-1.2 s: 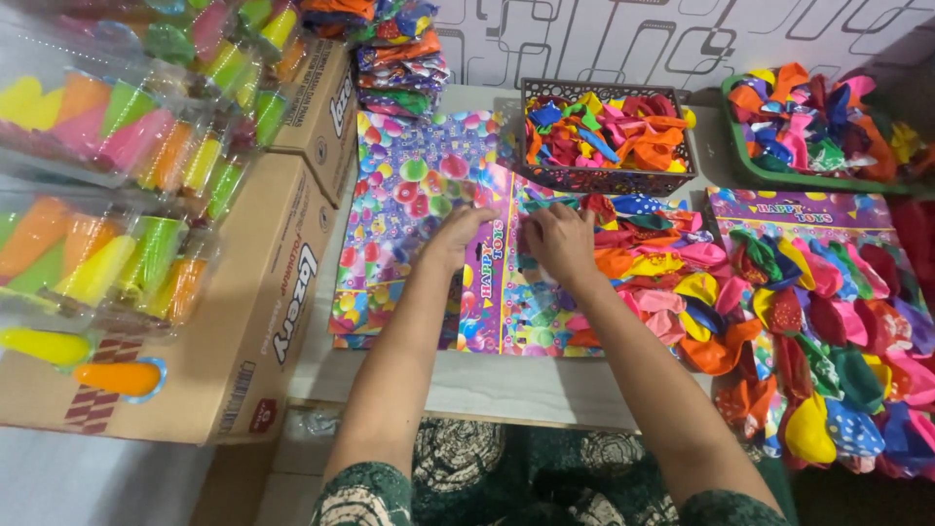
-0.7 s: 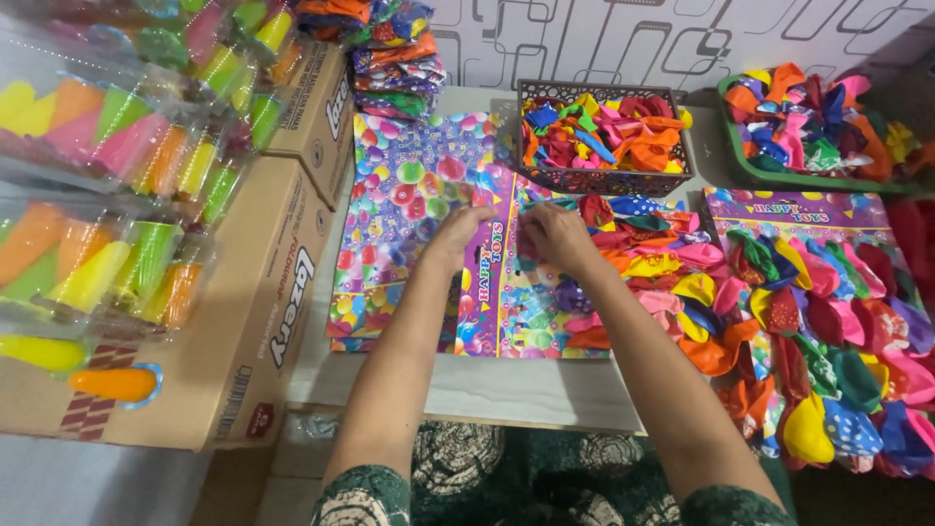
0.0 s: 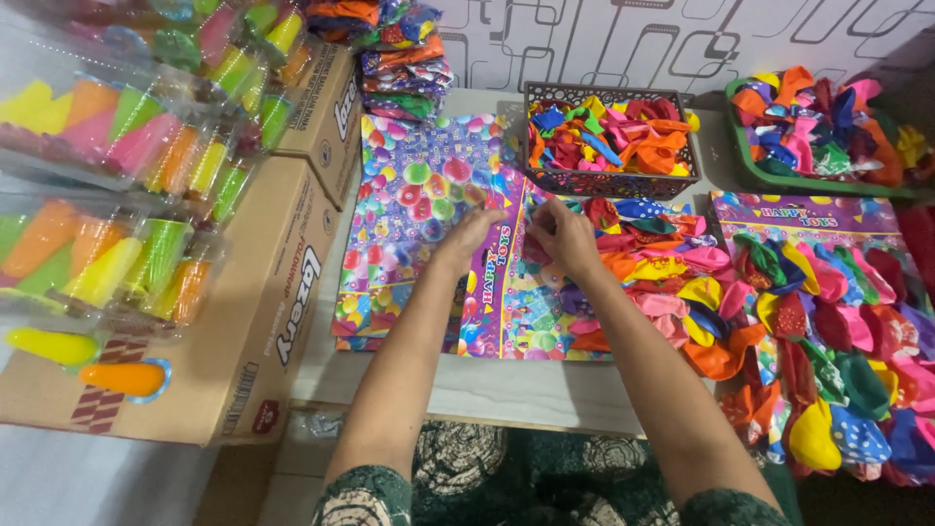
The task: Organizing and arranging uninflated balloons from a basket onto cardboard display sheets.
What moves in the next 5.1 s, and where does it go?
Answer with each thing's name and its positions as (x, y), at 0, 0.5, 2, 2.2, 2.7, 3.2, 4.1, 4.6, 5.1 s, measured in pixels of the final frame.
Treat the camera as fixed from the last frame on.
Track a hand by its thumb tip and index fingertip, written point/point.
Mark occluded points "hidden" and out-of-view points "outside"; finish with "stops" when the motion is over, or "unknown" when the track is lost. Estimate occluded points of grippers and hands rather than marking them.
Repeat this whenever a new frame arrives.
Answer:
red balloon: (536, 243) (564, 235) (545, 250) stops
bunch of small assorted balloons: (609, 137) (609, 137) (608, 118) (614, 121) (614, 121) (618, 116) (594, 128) (619, 122) (608, 122)
left hand: (497, 216)/(491, 206) (500, 214)/(492, 200) (571, 145)/(576, 108) (595, 159)/(607, 125) (567, 138)/(587, 122) (563, 122)/(583, 100) (520, 114)/(535, 104) (520, 125)/(532, 113) (546, 119)/(557, 107)
right hand: (531, 243)/(529, 227) (579, 238)/(572, 227) (627, 145)/(626, 120) (625, 166)/(619, 129) (630, 146)/(631, 123) (649, 132)/(656, 101) (625, 122)/(625, 115) (570, 144)/(571, 141) (636, 112)/(639, 96)

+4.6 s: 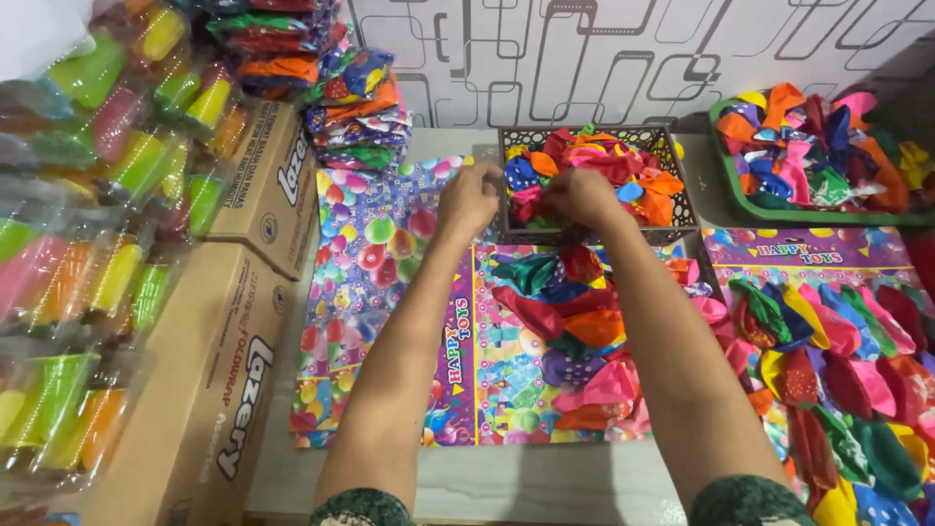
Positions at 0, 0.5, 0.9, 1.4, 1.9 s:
dark blue balloon: hidden hidden hidden (568, 175) (558, 302)
bunch of small assorted balloons: (596, 175) (583, 179) (585, 174) (599, 200) (599, 200)
left hand: (486, 193)/(499, 178) (516, 178)/(528, 164) (527, 166)/(526, 163) (568, 168)/(570, 152) (533, 300)/(538, 280)
right hand: (546, 201)/(547, 196) (612, 168)/(615, 149) (591, 205)/(582, 184) (575, 188)/(596, 146) (565, 316)/(563, 299)

